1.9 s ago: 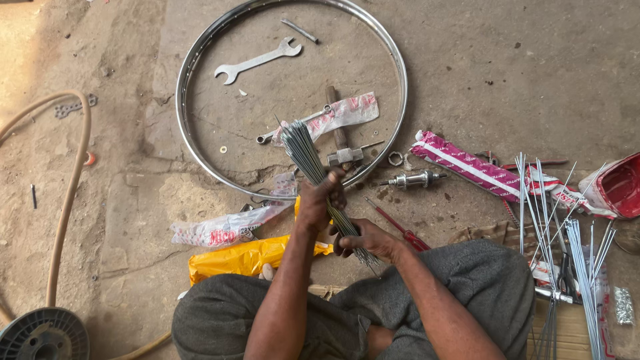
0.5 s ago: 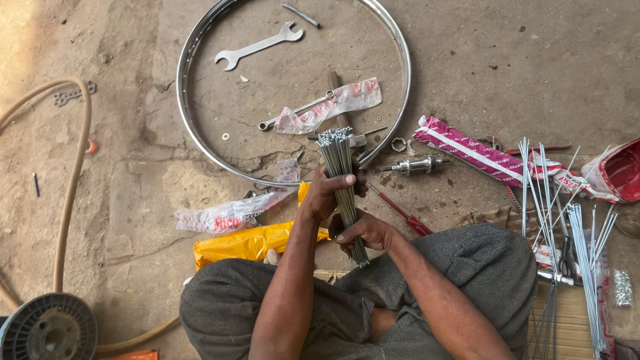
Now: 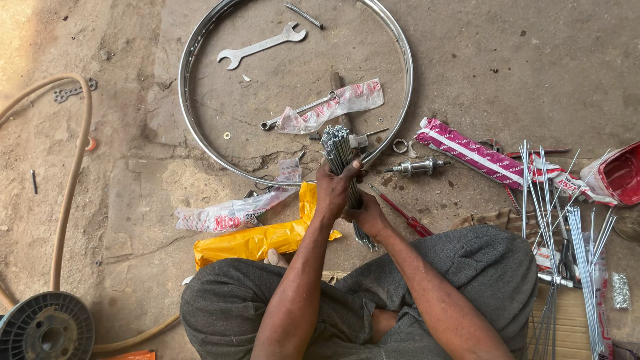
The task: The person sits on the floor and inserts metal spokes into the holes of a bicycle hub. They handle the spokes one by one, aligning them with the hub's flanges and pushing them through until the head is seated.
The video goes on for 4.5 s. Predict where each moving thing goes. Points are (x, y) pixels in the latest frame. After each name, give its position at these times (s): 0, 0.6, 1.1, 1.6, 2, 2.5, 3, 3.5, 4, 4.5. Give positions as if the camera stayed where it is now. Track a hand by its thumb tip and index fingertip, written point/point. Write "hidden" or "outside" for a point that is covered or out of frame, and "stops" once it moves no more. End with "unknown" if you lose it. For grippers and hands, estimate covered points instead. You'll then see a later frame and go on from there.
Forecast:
large bundle of metal spokes: (349, 186) (356, 182) (359, 183) (351, 187) (350, 193) (349, 193) (348, 196) (345, 199) (340, 194) (335, 192)
chrome bicycle hub: (417, 167) (417, 167) (417, 167) (417, 167) (417, 167) (417, 167) (417, 167) (417, 167) (414, 166) (305, 178)
left hand: (357, 163)/(355, 160) (381, 182)/(377, 174) (361, 187)/(376, 169) (366, 169)/(356, 162) (351, 173)/(349, 166) (344, 173)/(342, 162) (343, 171)/(339, 160) (328, 172)/(315, 163) (317, 160)/(306, 155) (303, 155)/(321, 160)
right hand: (341, 213)/(343, 204) (352, 208)/(349, 190) (341, 227)/(338, 214) (340, 217)/(339, 211) (345, 203)/(341, 200) (351, 192)/(351, 189) (348, 187)/(349, 181) (353, 181)/(351, 177) (411, 171)/(402, 157) (360, 150)/(364, 142)

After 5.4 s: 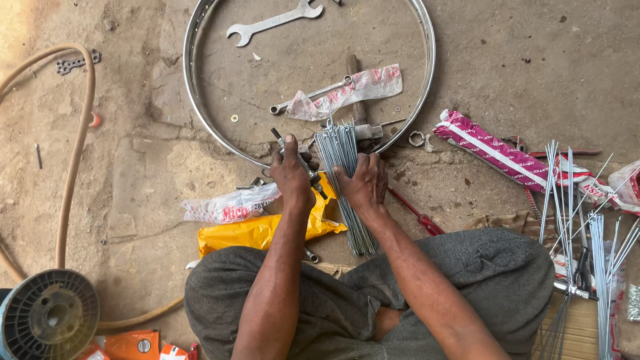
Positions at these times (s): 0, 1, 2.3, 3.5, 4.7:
large bundle of metal spokes: (348, 187) (358, 184) (363, 204) stops
chrome bicycle hub: (301, 166) (313, 165) (368, 206) (375, 206) (301, 188)
small bunch of metal spokes: hidden hidden (472, 128) (444, 138) (572, 112)
left hand: (289, 136)/(297, 147) (310, 129)/(315, 137) (377, 168)/(378, 166) (383, 173)/(381, 172) (317, 147)/(317, 142)
right hand: (335, 169)/(359, 155) (366, 148)/(367, 149) (541, 104)/(520, 94) (499, 124)/(485, 114) outside/(622, 85)

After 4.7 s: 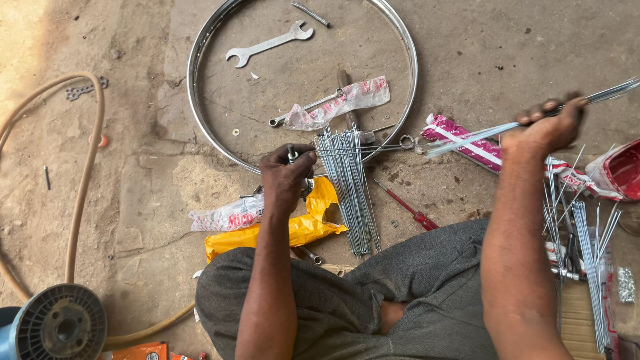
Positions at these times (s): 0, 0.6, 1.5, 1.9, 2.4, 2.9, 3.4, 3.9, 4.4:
chrome bicycle hub: (300, 172) (316, 142) (335, 127) (333, 156) (343, 155) (344, 153) (336, 145) (325, 148) (315, 139)
small bunch of metal spokes: (530, 120) (364, 185) (469, 100) (480, 105) (463, 103) (461, 102) (341, 100) (332, 108) (387, 184)
left hand: (313, 155)/(313, 152) (329, 136)/(329, 135) (353, 128)/(338, 122) (348, 152)/(345, 144) (357, 152)/(355, 141) (358, 153)/(355, 143) (345, 140)/(344, 130) (333, 135)/(335, 127) (299, 117)/(310, 116)
right hand: (587, 101)/(566, 96) (348, 148)/(337, 151) (436, 137)/(426, 124) (417, 137)/(413, 129) (397, 135)/(396, 126) (392, 136)/(392, 127) (355, 138)/(367, 133) (351, 150)/(367, 149) (382, 194)/(376, 198)

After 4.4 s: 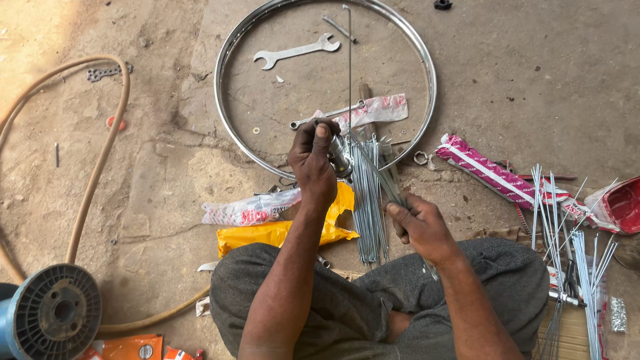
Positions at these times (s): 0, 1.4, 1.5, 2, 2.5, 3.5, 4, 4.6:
chrome bicycle hub: (334, 150) (324, 143) (324, 140) (325, 141) (325, 141) (329, 139) (333, 140) (335, 139)
small bunch of metal spokes: (394, 198) (494, 138) (488, 136) (472, 167) (464, 180) (470, 161) (338, 148) (464, 154)
left hand: (322, 128)/(331, 128) (337, 139)/(336, 129) (338, 137)/(336, 127) (338, 137)/(337, 127) (337, 137)/(336, 128) (340, 137)/(344, 126) (342, 134)/(348, 127) (346, 137)/(351, 126)
right hand: (389, 207)/(381, 210) (412, 149)/(402, 148) (403, 149)/(393, 145) (376, 151)/(363, 144) (367, 157)/(356, 147) (384, 152)/(371, 144) (361, 157)/(363, 152) (384, 147)/(369, 143)

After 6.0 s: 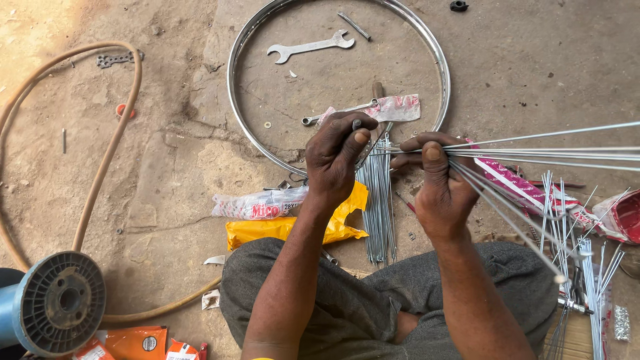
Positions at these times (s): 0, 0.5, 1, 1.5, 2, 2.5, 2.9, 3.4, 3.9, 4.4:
chrome bicycle hub: (355, 136) (359, 137) (377, 110) (380, 132) (389, 142) (385, 141) (379, 140) (380, 144) (378, 142) (379, 133)
small bunch of metal spokes: (495, 160) (365, 148) (510, 140) (525, 169) (494, 166) (481, 158) (509, 159) (482, 165) (424, 190) (493, 181)
left hand: (367, 132)/(372, 122) (372, 136)/(373, 126) (399, 106)/(389, 93) (399, 128)/(382, 121) (407, 142)/(394, 131) (403, 141)/(390, 131) (396, 140)/(384, 131) (395, 146)/(384, 134) (391, 143)/(385, 134) (390, 135)/(393, 119)
right hand: (430, 148)/(418, 139) (399, 158)/(402, 151) (473, 135)/(457, 134) (468, 153)/(460, 141) (439, 144)/(435, 134) (427, 141)/(423, 131) (451, 141)/(438, 139) (427, 147)/(417, 142) (419, 151)/(415, 146) (471, 150)/(454, 138)

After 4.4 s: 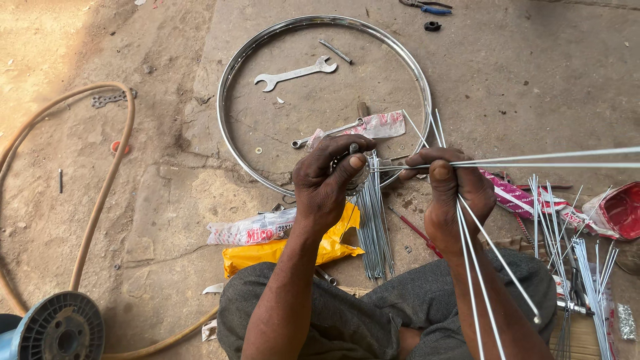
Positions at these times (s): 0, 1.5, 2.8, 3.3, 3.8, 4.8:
small bunch of metal spokes: (462, 195) (441, 192) (441, 198) (438, 201) (472, 197) (477, 161)
right hand: (438, 168)/(422, 157) (401, 164)/(390, 157) (397, 161)/(388, 150) (393, 162)/(384, 154) (417, 158)/(406, 173) (422, 155)/(409, 150)

